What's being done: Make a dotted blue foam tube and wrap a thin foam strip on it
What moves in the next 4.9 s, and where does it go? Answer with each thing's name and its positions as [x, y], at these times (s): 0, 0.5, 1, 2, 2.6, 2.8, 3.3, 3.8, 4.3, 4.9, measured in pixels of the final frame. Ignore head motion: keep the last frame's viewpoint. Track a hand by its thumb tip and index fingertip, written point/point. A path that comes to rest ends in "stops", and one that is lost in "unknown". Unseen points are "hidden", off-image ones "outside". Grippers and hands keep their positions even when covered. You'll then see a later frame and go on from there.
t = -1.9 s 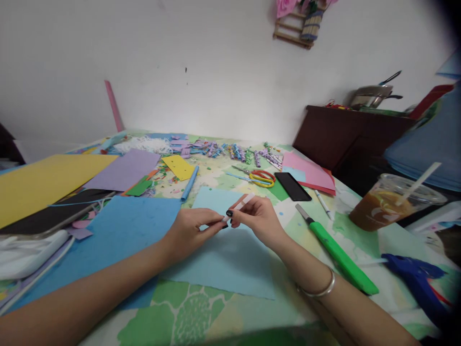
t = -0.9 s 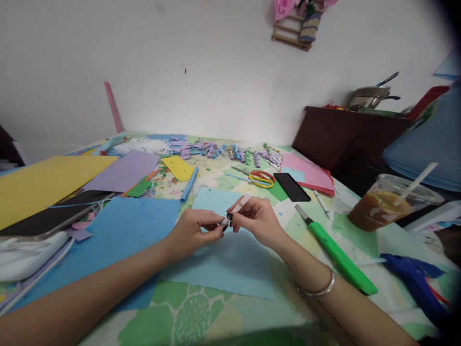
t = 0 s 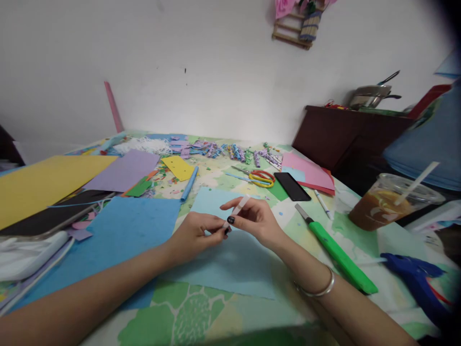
left hand: [224, 230]/[228, 240] [225, 229]/[227, 238] [224, 228]/[230, 226] [225, 228]/[231, 233] [228, 228]/[231, 227] [225, 227]/[229, 227] [225, 225]/[232, 227] [226, 225]/[229, 235] stops
right hand: [227, 219]/[227, 217] [225, 225]/[230, 221] [224, 219]/[234, 220] [226, 219]/[225, 217] [222, 220]/[234, 219] [221, 217]/[235, 218] [225, 217]/[225, 216] [225, 220]/[224, 215] [228, 215]/[229, 217] [225, 216]/[237, 217]

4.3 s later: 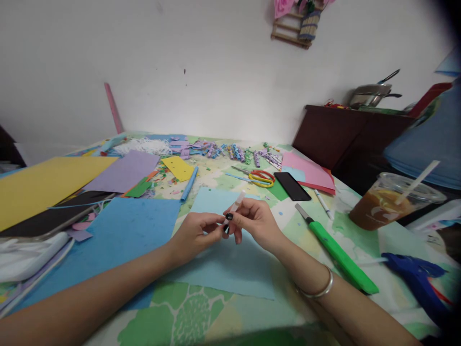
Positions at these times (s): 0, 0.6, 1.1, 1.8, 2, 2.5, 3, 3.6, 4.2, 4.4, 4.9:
white pen: [230, 213] [232, 213] [233, 210] [266, 181] [278, 182] [274, 207] [274, 207] [274, 207] [274, 207] hidden hidden
thin light blue foam strip: hidden hidden hidden [229, 216] [229, 216] [229, 216] [237, 215] [235, 215] [234, 211] [235, 206] [233, 208]
dotted blue foam tube: [189, 184] [189, 184] [189, 184] [189, 184] [189, 184] [189, 184] [201, 170] [218, 190] [213, 192] [219, 194] [215, 196]
left hand: [226, 227]/[230, 236] [226, 226]/[231, 236] [224, 225]/[229, 225] [229, 227]/[226, 209] [224, 224]/[225, 209] [208, 192]/[207, 190] [206, 169]/[202, 171] [231, 192]/[228, 190] [232, 207]/[224, 205] [236, 212]/[229, 206] [236, 208]/[229, 206]
right hand: [227, 215]/[228, 217] [224, 216]/[236, 217] [222, 215]/[236, 216] [265, 179]/[270, 191] [273, 177]/[282, 191] [249, 211]/[246, 205] [237, 222]/[231, 220] [239, 209]/[234, 207] [235, 216]/[231, 214] [235, 207]/[234, 206] [234, 211]/[233, 207]

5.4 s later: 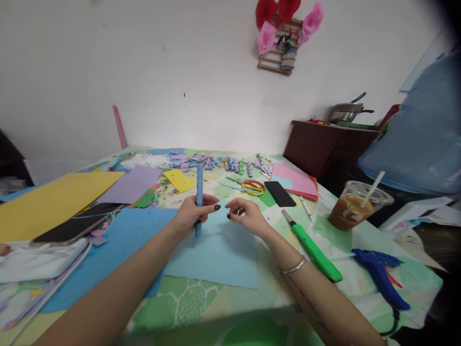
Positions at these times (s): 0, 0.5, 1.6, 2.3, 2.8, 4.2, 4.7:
thin light blue foam strip: [229, 212] [235, 218] [228, 218] [233, 215] [235, 218] [238, 233] [237, 232]
dotted blue foam tube: [200, 200] [183, 190] [204, 203] [227, 198] [238, 201] [241, 215] [236, 211]
left hand: [223, 208]/[217, 203] [204, 192]/[202, 185] [227, 211]/[221, 207] [225, 203]/[230, 205] [228, 211]/[234, 202] [230, 222]/[242, 210] [230, 217]/[236, 209]
right hand: [230, 216]/[226, 209] [237, 221]/[228, 218] [227, 211]/[226, 207] [245, 203]/[244, 193] [246, 202]/[244, 192] [246, 218]/[247, 212] [245, 210]/[237, 205]

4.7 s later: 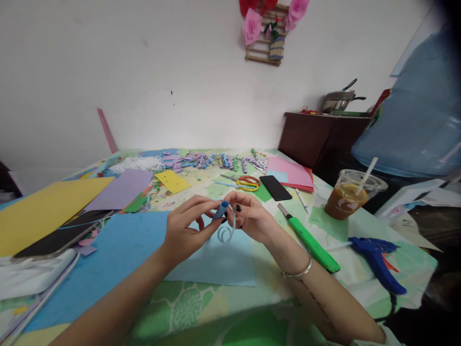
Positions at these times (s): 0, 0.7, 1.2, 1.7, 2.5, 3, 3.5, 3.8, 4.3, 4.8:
thin light blue foam strip: [227, 231] [229, 206] [227, 202] [223, 203] [184, 196] [201, 221] [205, 215] [211, 212] [210, 213] [205, 213]
dotted blue foam tube: [220, 210] [222, 222] [224, 222] [224, 223] [202, 200] [216, 231] [217, 239] [211, 233] [209, 227] [203, 213]
left hand: [220, 215]/[225, 207] [227, 215]/[226, 199] [223, 204]/[228, 197] [222, 200]/[224, 196] [182, 175]/[180, 174] [209, 196]/[212, 195] [211, 199]/[215, 198] [204, 193]/[209, 192] [206, 194]/[208, 193] [193, 184]/[192, 182]
right hand: [234, 208]/[227, 203] [228, 202]/[229, 194] [226, 201]/[223, 195] [222, 206]/[223, 194] [218, 210]/[220, 212] [214, 218]/[208, 212] [211, 219]/[210, 218] [215, 215]/[213, 213] [217, 214]/[214, 211] [217, 222]/[216, 217]

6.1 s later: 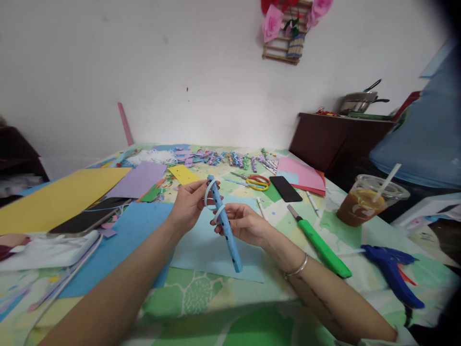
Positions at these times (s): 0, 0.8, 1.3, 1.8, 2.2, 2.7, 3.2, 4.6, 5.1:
thin light blue foam strip: [215, 209] [210, 199] [210, 207] [209, 204] [205, 203] [204, 201] [205, 201] [205, 205] [206, 206]
dotted blue foam tube: [225, 223] [213, 208] [212, 207] [209, 203] [207, 202] [203, 199] stops
left hand: [213, 182]/[216, 184] [200, 173]/[201, 175] [202, 174]/[203, 175] [195, 170]/[195, 171] [189, 167]/[190, 168] [183, 166]/[184, 166] [187, 166]/[187, 167] stops
right hand: [227, 225]/[218, 213] [223, 217]/[222, 214] [219, 223]/[219, 217] [220, 219]/[221, 217] [219, 223]/[216, 222] [223, 221]/[217, 217] [224, 221]/[217, 217] [217, 228]/[215, 222] [218, 227]/[215, 222]

